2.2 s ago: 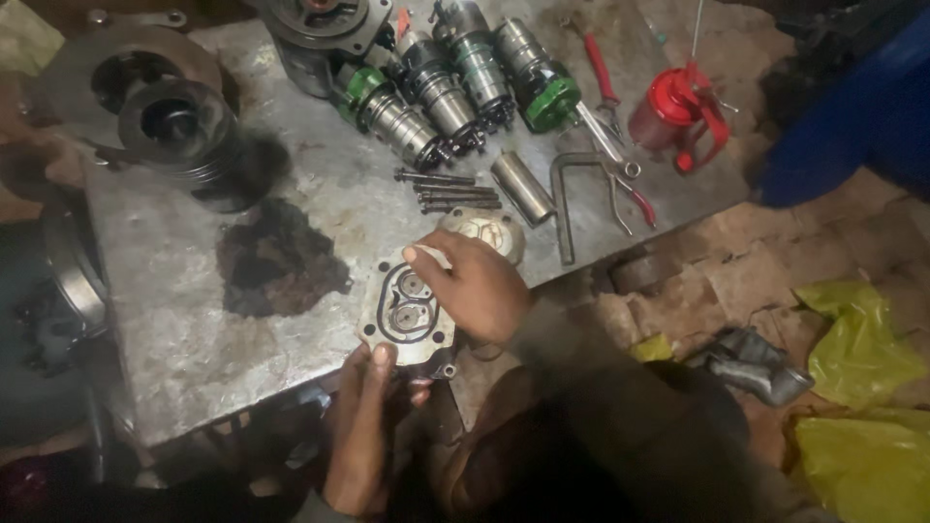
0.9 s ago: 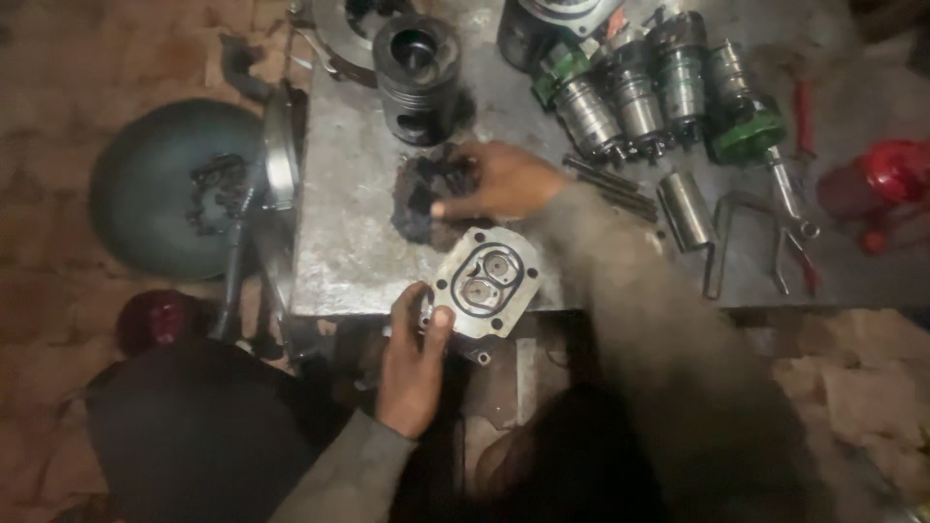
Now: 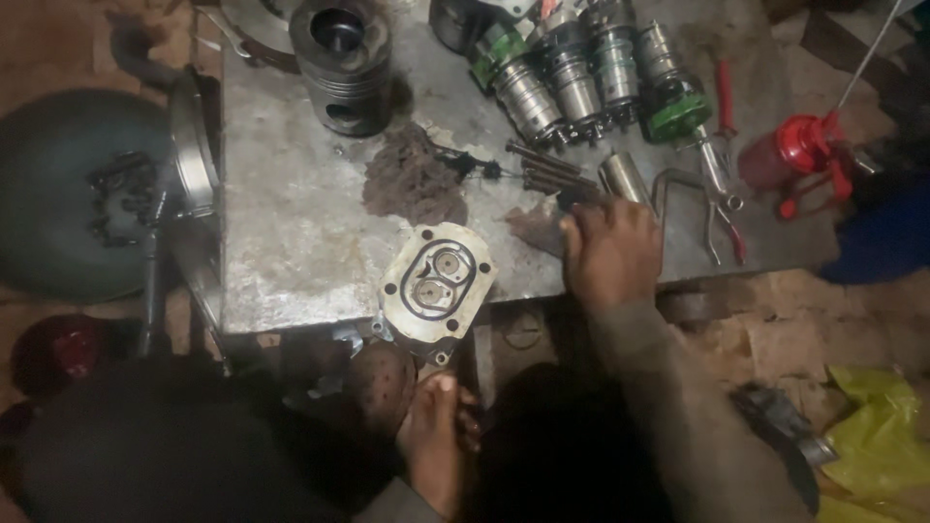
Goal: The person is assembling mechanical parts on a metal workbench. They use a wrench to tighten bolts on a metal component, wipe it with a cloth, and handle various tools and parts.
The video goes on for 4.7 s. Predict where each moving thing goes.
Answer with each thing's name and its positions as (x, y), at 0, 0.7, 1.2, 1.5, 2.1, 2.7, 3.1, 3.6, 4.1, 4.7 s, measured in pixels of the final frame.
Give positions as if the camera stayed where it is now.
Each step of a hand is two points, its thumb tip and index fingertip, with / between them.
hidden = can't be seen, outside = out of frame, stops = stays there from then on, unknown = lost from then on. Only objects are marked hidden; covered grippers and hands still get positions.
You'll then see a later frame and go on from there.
black metal pump cover: (555, 221) (555, 221) (555, 221) (555, 221) (555, 221) (555, 221) (535, 224) (569, 200) (565, 181) (572, 196)
small dirty brown and blue rag: (541, 227) (523, 226) (500, 232) (559, 196) (502, 236) (344, 237) (344, 237) (344, 237) (346, 219) (480, 273)
left hand: (445, 383)/(455, 381) (479, 386)/(481, 380) (494, 396)/(496, 387) (486, 396)/(496, 381) (492, 393)/(499, 385) (483, 386)/(485, 379) (510, 395)/(506, 389) (489, 400)/(477, 383) (359, 209)/(358, 191) (477, 280)/(477, 236)
right hand: (568, 224)/(580, 210) (539, 231)/(541, 220) (525, 264)/(496, 238) (529, 226)/(573, 176) (510, 252)/(495, 232) (524, 184)/(542, 143) (497, 250)/(565, 194) (536, 210)/(580, 136) (609, 164)/(578, 132) (602, 177)/(583, 150)

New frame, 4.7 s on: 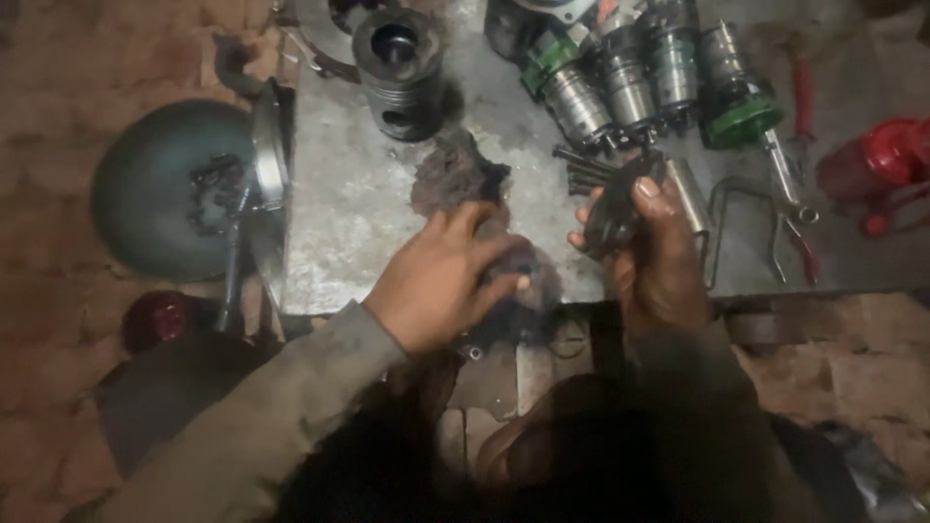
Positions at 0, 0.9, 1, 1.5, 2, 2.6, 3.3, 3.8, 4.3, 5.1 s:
gear pump body with silver face: (494, 323) (494, 323) (494, 323) (494, 323) (494, 323) (494, 323) (494, 323) (385, 308) (388, 316) (399, 306)
black metal pump cover: (619, 208) (607, 210) (597, 214) (605, 212) (592, 210) (550, 221) (440, 245) (461, 274) (454, 283) (458, 288)
small dirty brown and blue rag: (516, 279) (475, 253) (452, 219) (481, 242) (450, 263) (419, 221) (353, 234) stops
left hand: (512, 286)/(516, 243) (449, 250)/(454, 213) (444, 226)/(447, 198) (463, 256)/(453, 222) (429, 268)/(421, 233) (398, 250)/(402, 206) (395, 244)/(430, 248) (411, 252)/(431, 237) (424, 256)/(437, 237) (398, 231)/(462, 231)
right hand: (645, 190)/(631, 161) (636, 187)/(619, 168) (632, 188)/(614, 174) (639, 186)/(621, 168) (624, 188)/(611, 166) (572, 219)/(583, 174) (401, 296)/(477, 212) (426, 316)/(490, 226) (437, 331)/(489, 236) (449, 351)/(496, 261)

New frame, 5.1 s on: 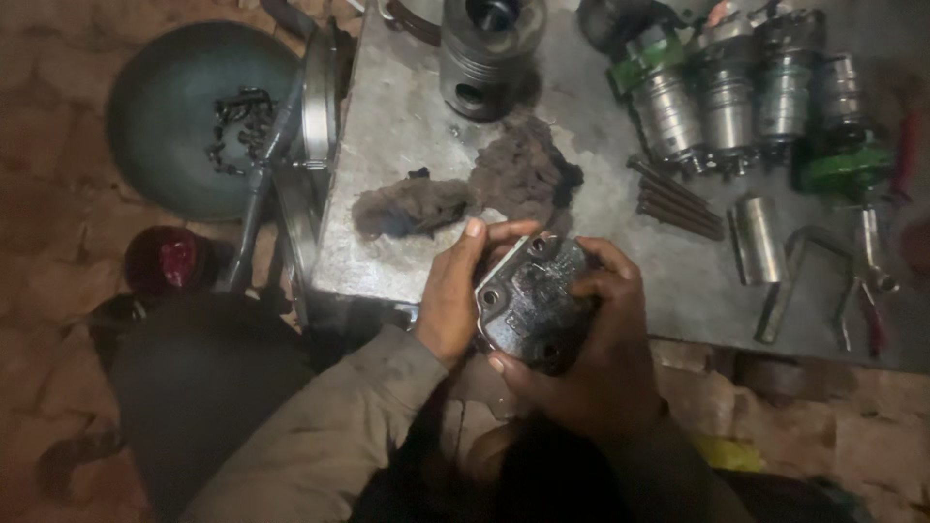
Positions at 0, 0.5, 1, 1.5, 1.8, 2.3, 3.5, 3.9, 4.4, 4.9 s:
gear pump body with silver face: (494, 327) (508, 348) (526, 349) (515, 356) (513, 357) (512, 361) (513, 356) (526, 360) (517, 371) (516, 372)
long dark bolt: (674, 219) (674, 219) (663, 227) (672, 268) (621, 315) (596, 346) (564, 366) (567, 355) (566, 356) (554, 357)
left hand: (471, 221)/(535, 230) (486, 224)/(534, 229) (523, 246)/(544, 229) (523, 245)/(542, 231) (521, 246)/(543, 234) (516, 245)/(541, 233) (554, 377)/(512, 256) (559, 377)/(504, 261) (567, 372)/(500, 294) (562, 377)/(493, 306)
right hand: (504, 362)/(581, 277) (602, 312)/(664, 226) (667, 237)/(679, 210) (701, 259)/(726, 199) (650, 313)/(668, 255) (636, 334)/(647, 271) (587, 342)/(576, 299) (581, 357)/(571, 315) (571, 369)/(583, 332) (561, 366)/(551, 325)

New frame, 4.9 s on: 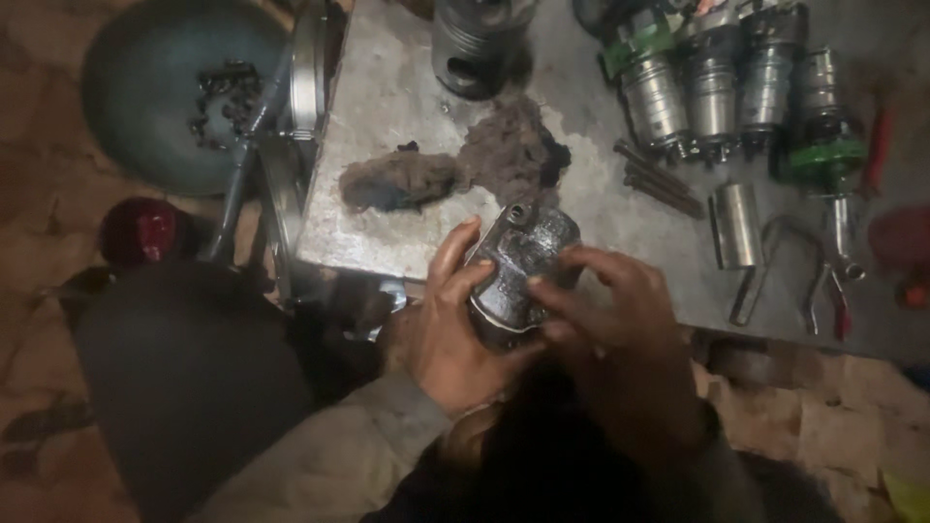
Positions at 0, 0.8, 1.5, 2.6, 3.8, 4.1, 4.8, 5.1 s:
long dark bolt: (661, 196) (661, 196) (632, 194) (509, 202) (520, 208) (521, 205) (527, 208) (536, 201)
left hand: (547, 339)/(484, 263) (548, 322)/(497, 268) (554, 320)/(493, 258) (562, 327)/(468, 223) (554, 329)/(498, 213) stops
right hand: (547, 324)/(539, 283) (542, 333)/(560, 301) (628, 199)/(635, 183) (524, 200)/(513, 175) (527, 212)/(536, 190) (531, 208)/(536, 195) (535, 214)/(540, 193) (534, 216)/(536, 196)

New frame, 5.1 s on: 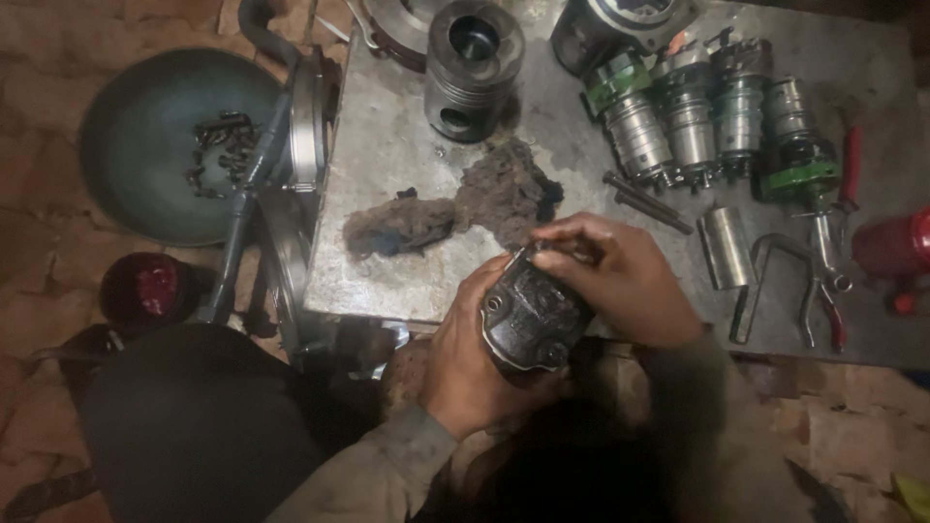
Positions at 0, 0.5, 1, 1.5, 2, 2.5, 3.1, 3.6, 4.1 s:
left hand: (563, 377)/(496, 264) (560, 368)/(501, 261) (565, 375)/(498, 261) (572, 370)/(501, 264) (566, 370)/(508, 259) (554, 368)/(506, 267) (562, 369)/(511, 259) (564, 368)/(509, 256) (541, 379)/(468, 285)

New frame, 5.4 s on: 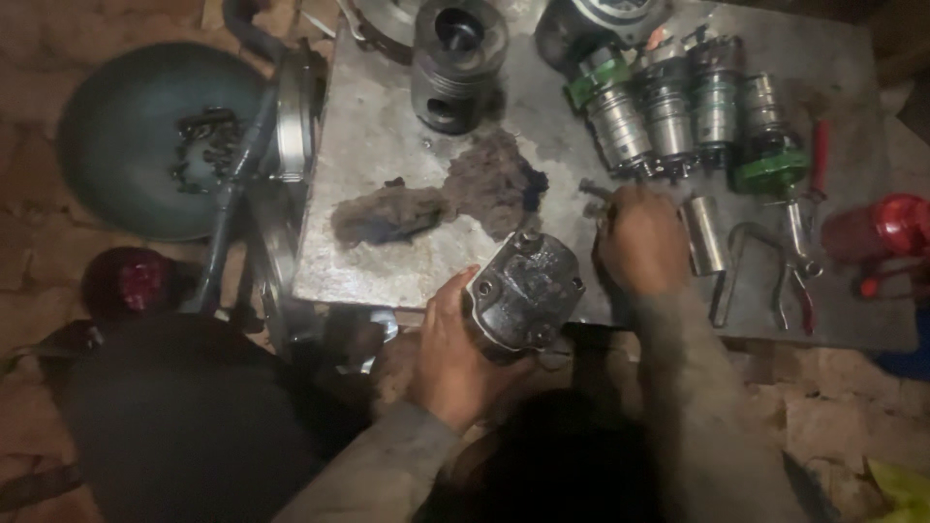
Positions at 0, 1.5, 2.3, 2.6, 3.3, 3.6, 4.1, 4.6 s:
gear pump body with silver face: (501, 346) (489, 342) (492, 342) (493, 344) (477, 348) stops
black metal pump cover: (525, 289) (503, 304) (503, 308) (501, 314) (479, 327) (478, 326) (475, 320) (477, 318)
long dark bolt: (604, 214) (477, 287) (486, 279) (485, 280) hidden hidden hidden hidden
left hand: (535, 358)/(464, 267) (524, 353)/(461, 267) (526, 344)/(471, 268) (526, 346)/(473, 268) (515, 345)/(454, 277) stops
right hand: (604, 209)/(614, 201) (495, 304)/(496, 272) (488, 299)/(490, 268) (485, 296)/(482, 269) (473, 305)/(476, 292) (447, 293)/(483, 286) (458, 305)/(489, 280) (458, 304)/(482, 277)

